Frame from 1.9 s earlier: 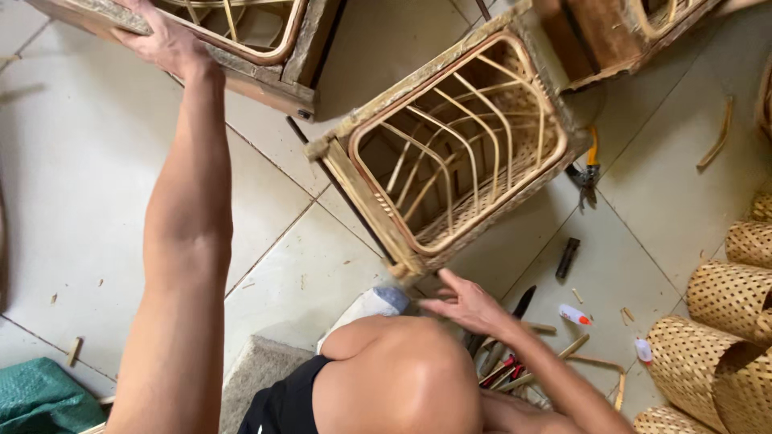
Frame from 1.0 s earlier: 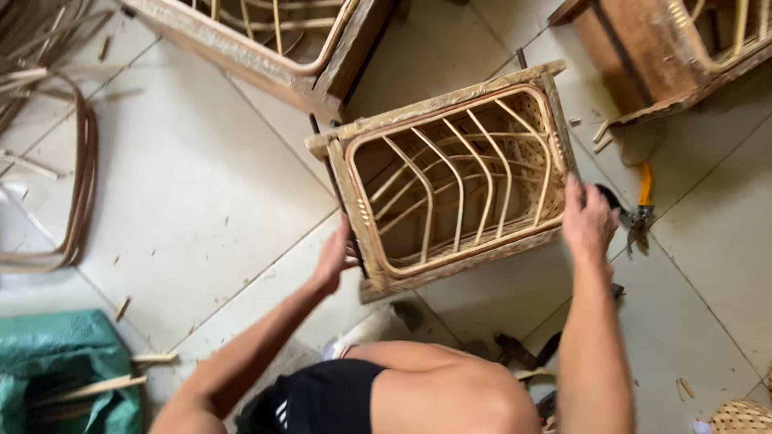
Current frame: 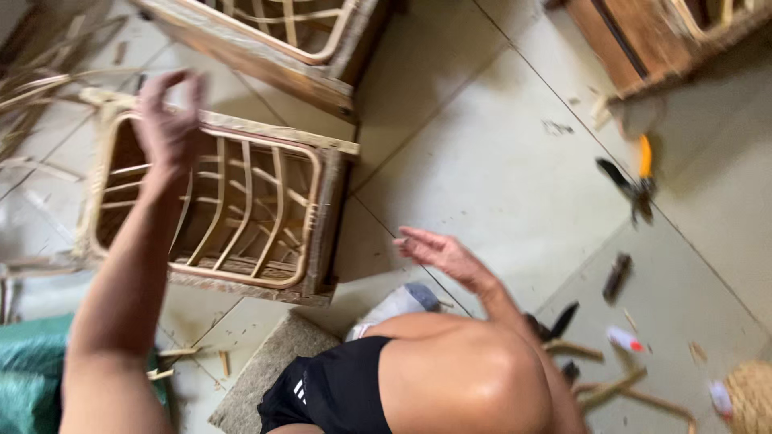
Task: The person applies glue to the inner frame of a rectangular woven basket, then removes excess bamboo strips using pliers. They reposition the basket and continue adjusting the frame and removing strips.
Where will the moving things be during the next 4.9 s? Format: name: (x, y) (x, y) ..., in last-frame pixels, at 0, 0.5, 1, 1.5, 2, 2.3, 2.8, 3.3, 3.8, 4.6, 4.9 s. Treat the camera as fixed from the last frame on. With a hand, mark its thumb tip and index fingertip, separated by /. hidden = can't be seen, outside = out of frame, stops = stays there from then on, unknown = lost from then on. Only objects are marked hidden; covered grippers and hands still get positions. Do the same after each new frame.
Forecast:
wooden mold with woven basket and wide bamboo braces: (215, 205) (215, 205) (215, 205) (215, 205) (193, 191) (156, 195) (170, 179) stops
wooden mold with rectangular woven basket: (271, 34) (382, 22) outside outside outside outside outside (442, 83) (435, 122) (365, 59) (319, 73)
orange and black pruning shears: (637, 183) (637, 183) (629, 166) (612, 251) (646, 257) stops
short dark metal socket tool: (616, 277) (616, 277) (616, 277) (616, 277) (616, 277) (616, 277) (616, 277) (616, 277) (605, 268) (552, 425) (552, 425)
left hand: (194, 91)/(185, 81) (308, 64)/(297, 45) (360, 86)/(350, 72) (384, 99)/(365, 67) (373, 180)/(371, 174) (337, 169)/(335, 162) (409, 69)/(392, 25) (399, 119)/(397, 86) (403, 151)/(391, 138) (370, 86)/(368, 70) (245, 15)/outside
right hand: (416, 244)/(406, 229) (609, 257)/(623, 232) (599, 176)/(656, 153) (609, 262)/(620, 228) (542, 268)/(550, 232) (539, 300)/(545, 266) (535, 294)/(545, 262) (550, 331)/(555, 318) (562, 268)/(572, 271) (588, 330)/(609, 320) (492, 244)/(506, 199)

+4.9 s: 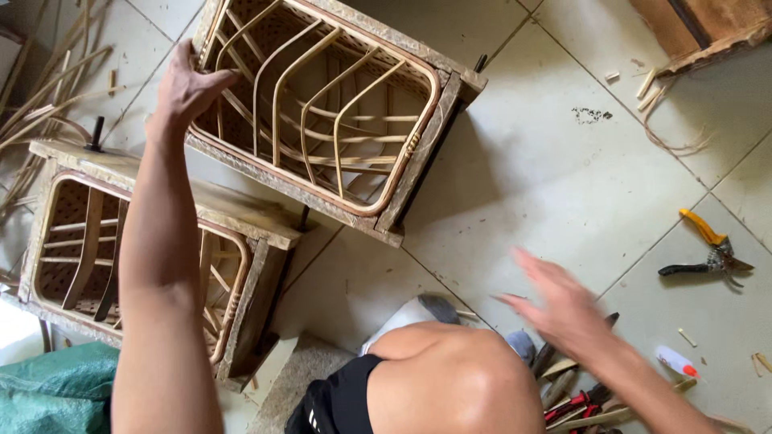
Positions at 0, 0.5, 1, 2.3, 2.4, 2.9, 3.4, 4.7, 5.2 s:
wooden mold with rectangular woven basket: (316, 108) (302, 110) (490, 143) (632, 215) (631, 224) (615, 260) stops
dark hammer: (543, 359) (543, 359) (543, 359) (543, 359) (543, 359) (543, 359) (534, 365) outside outside
left hand: (230, 73)/(188, 45) (225, 103)/(188, 83) (399, 131)/(353, 72) (546, 186)/(537, 121) (548, 184)/(540, 125) (451, 289)/(450, 262) (433, 317)/(431, 295) (464, 406)/(468, 373) (379, 336)/(363, 290)
right hand: (503, 299)/(519, 246) (392, 246)/(407, 226) (525, 298)/(544, 286) (624, 344)/(647, 334) (606, 349)/(627, 345) (558, 407)/(565, 394) (510, 385)/(525, 369) (491, 377)/(496, 363) (541, 363)/(562, 355)

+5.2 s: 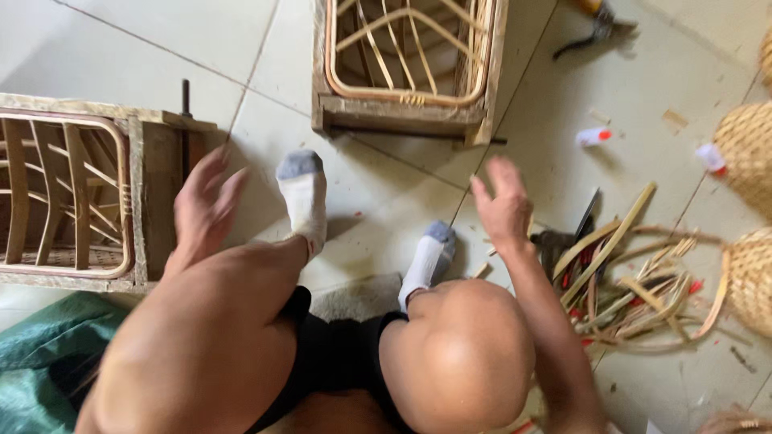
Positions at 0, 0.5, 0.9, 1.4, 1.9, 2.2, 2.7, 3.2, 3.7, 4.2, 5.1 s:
wooden mold with rectangular woven basket: (408, 51) (420, 37) (427, 55) (428, 69) (432, 58) (432, 56) (431, 53) (433, 54) (429, 60) (422, 53) (426, 78)
bunch of short bamboo strips: (408, 22) (408, 22) (408, 22) (408, 22) (408, 22) (408, 22) (417, 23) (421, 9) outside (408, 12) (382, 23)
left hand: (253, 171)/(231, 144) (340, 123)/(325, 107) (343, 152)/(339, 129) (358, 110)/(337, 66) stops
right hand: (470, 186)/(486, 171) (467, 160)/(478, 163) (468, 185)/(484, 184) (464, 202)/(481, 204) outside outside (412, 1)/outside outside (394, 10)/(400, 5) (398, 51)/(405, 47) (391, 40)/(395, 53)

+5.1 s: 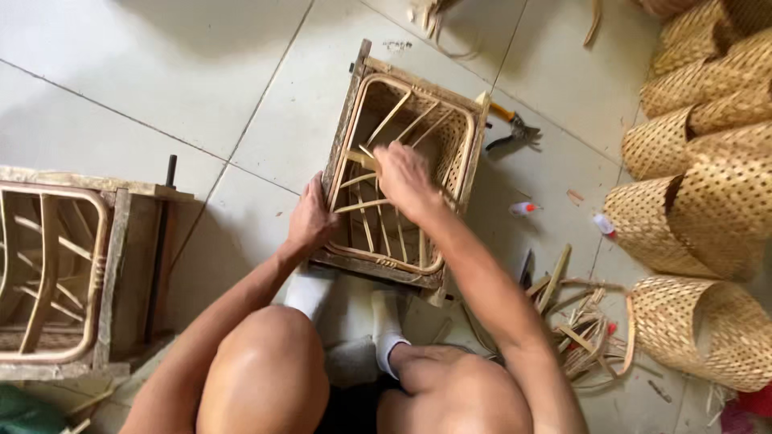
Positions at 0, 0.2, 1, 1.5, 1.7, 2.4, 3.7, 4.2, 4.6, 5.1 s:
wooden mold with rectangular woven basket: (402, 175) (402, 160) (400, 158) (401, 155) (406, 161) (397, 158) (386, 146) (401, 157) (389, 178) (379, 175)
bunch of short bamboo strips: (398, 175) (392, 177) (384, 189) (386, 159) (491, 181) (446, 331) stops
bunch of long bamboo strips: (392, 142) (392, 142) (392, 142) (392, 142) (392, 142) (392, 142) (437, 133) (387, 147) (585, 228) (517, 372)
left hand: (332, 198)/(318, 158) (329, 197)/(314, 159) (337, 197)/(311, 158) (335, 193)/(317, 154) (338, 196)/(322, 156) (355, 121)/(320, 87) (344, 96)/(328, 87) (350, 100)/(331, 93) (345, 128)/(328, 94) unknown
right hand: (377, 151)/(380, 160) (378, 173)/(373, 170) (376, 195)/(365, 190) (398, 192)/(406, 189) (478, 198)/(497, 195) (427, 136)/(435, 127) (442, 98)/(430, 102) (388, 101)/(376, 114) (587, 190)/(564, 196) (501, 341)/(522, 343)

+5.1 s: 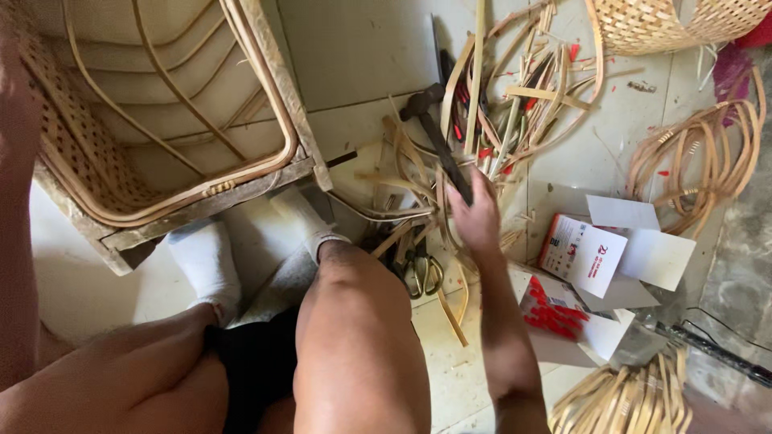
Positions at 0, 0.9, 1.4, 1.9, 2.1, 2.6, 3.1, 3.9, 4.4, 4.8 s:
wooden mold with rectangular woven basket: (186, 86) (169, 89) (176, 91) (177, 66) (178, 66) (168, 63) (162, 52) (142, 50) (145, 39) (125, 31)
red-handled pliers: (458, 102) (458, 102) (458, 102) (461, 108) (458, 115) (430, 31) outside outside outside outside
right hand: (454, 190)/(480, 175) (464, 118)/(478, 106) (487, 128)/(494, 112) (462, 138)/(481, 130) (461, 135)/(473, 134) (438, 82)/(431, 64) (77, 18)/(58, 2) outside outside outside

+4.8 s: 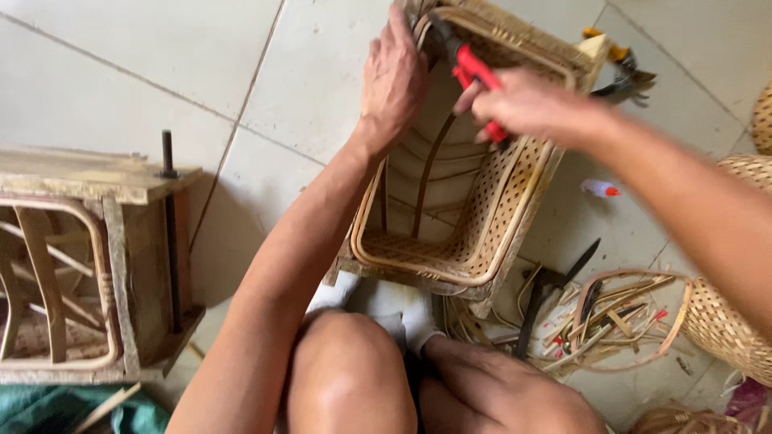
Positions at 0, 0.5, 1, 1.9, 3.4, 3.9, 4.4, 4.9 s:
wooden mold with rectangular woven basket: (461, 147) (460, 156) (460, 147) (460, 160) (449, 173) (443, 176) (459, 156) (456, 160)
red-handled pliers: (470, 70) (478, 79) (466, 79) (460, 76) (540, 225) (528, 232) stops
curved bamboo strip: (426, 171) (426, 171) (426, 171) (426, 171) (426, 171) (426, 171) (427, 145) (404, 92)
left hand: (416, 63)/(392, 9) (420, 63)/(392, 9) (407, 72)/(395, 45) (415, 74)/(403, 47) (371, 102)/(363, 129) (363, 222)/(330, 181) (394, 136)/(364, 79) (407, 118)/(365, 74)
right hand: (475, 115)/(466, 113) (482, 111)/(467, 113) (474, 127)/(458, 105) (476, 125)/(481, 122) (533, 238)/(525, 226) (474, 286)/(510, 267) (447, 94)/(472, 78) (391, 93)/(402, 78)

